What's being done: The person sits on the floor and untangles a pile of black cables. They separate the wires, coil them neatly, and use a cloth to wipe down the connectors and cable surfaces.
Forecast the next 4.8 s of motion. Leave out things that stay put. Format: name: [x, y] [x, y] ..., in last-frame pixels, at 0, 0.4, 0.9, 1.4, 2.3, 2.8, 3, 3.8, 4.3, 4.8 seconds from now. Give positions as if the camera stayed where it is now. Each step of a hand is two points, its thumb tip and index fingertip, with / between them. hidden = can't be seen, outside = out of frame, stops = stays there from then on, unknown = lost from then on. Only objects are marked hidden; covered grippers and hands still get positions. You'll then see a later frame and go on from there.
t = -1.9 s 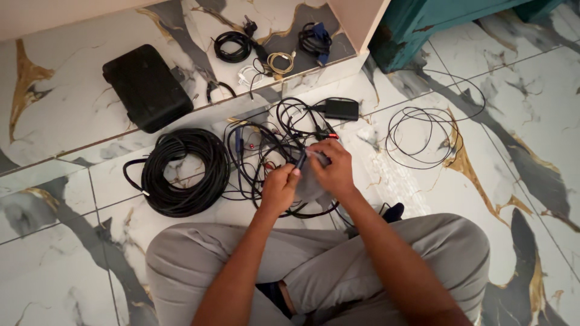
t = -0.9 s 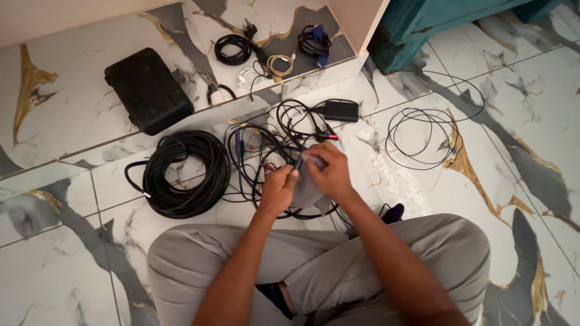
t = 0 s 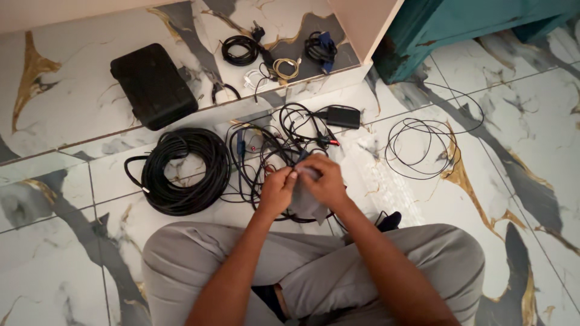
grey cloth: [306, 201] [305, 201] [308, 188] [306, 198] [313, 187] [319, 176] [307, 192] [305, 199] stops
black cable with blue connectors: [302, 158] [301, 158] [300, 163] [299, 163] [307, 160] [292, 144] [298, 143] [301, 146] [300, 146] [310, 148]
left hand: [296, 172]/[293, 178] [296, 172]/[294, 177] [299, 173]/[294, 180] [297, 171]/[292, 178] [300, 174]/[297, 177] [288, 167]/[286, 168] [288, 168]/[287, 166] [290, 174]/[293, 156] stops
right hand: [303, 172]/[301, 165] [302, 171]/[300, 164] [312, 160]/[309, 153] [304, 169]/[302, 162] [313, 154]/[314, 141] [331, 145]/[335, 144] [307, 164]/[305, 155] [301, 170]/[298, 163] stops

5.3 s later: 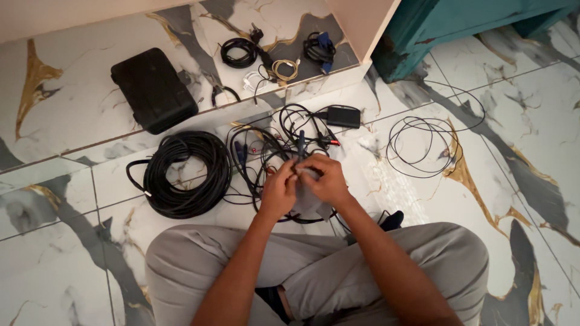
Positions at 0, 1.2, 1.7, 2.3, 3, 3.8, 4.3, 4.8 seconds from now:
grey cloth: [307, 200] [307, 201] [307, 201] [309, 199] [307, 201] [311, 188] [306, 199] [308, 198]
right hand: [303, 172]/[300, 166] [303, 174]/[299, 166] [302, 173]/[299, 167] [305, 167]/[304, 161] [304, 170]/[303, 164] [315, 156]/[314, 151] [304, 169]/[300, 164] [307, 168]/[303, 161]

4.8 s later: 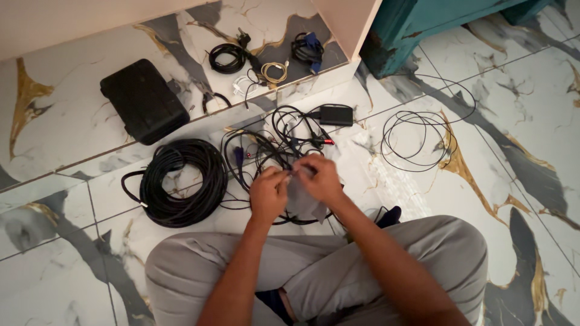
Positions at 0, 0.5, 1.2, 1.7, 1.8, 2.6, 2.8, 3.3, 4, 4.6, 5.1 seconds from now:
grey cloth: [303, 200] [298, 208] [301, 204] [298, 209] [302, 204] [303, 197] [303, 192] [310, 175] [300, 199] [300, 184] [301, 201]
black cable with blue connectors: [295, 156] [303, 149] [291, 146] [295, 145] [293, 149] [289, 147] [291, 154] [281, 151] [288, 149] [296, 161] [296, 153]
right hand: [300, 170]/[296, 164] [295, 178]/[292, 173] [296, 173]/[292, 169] [292, 178]/[289, 173] [299, 170]/[296, 166] [298, 166]/[299, 164] [305, 162]/[305, 159] [327, 146]/[329, 144] [292, 174]/[287, 168] [299, 167]/[304, 151] [291, 178]/[287, 172]

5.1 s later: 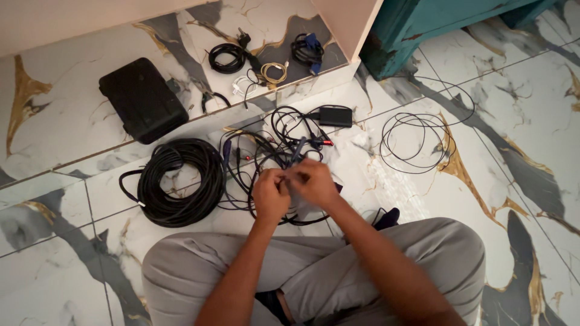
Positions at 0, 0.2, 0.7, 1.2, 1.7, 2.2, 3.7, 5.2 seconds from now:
black cable with blue connectors: [297, 152] [298, 152] [301, 149] [301, 149] [302, 153] [301, 152] [309, 149] [304, 148]
right hand: [292, 177]/[288, 171] [295, 174]/[295, 168] [304, 163]/[305, 159] [302, 166]/[302, 162] [294, 180]/[295, 174] [294, 178]/[294, 175] [304, 163]/[304, 162] [300, 171]/[299, 169]

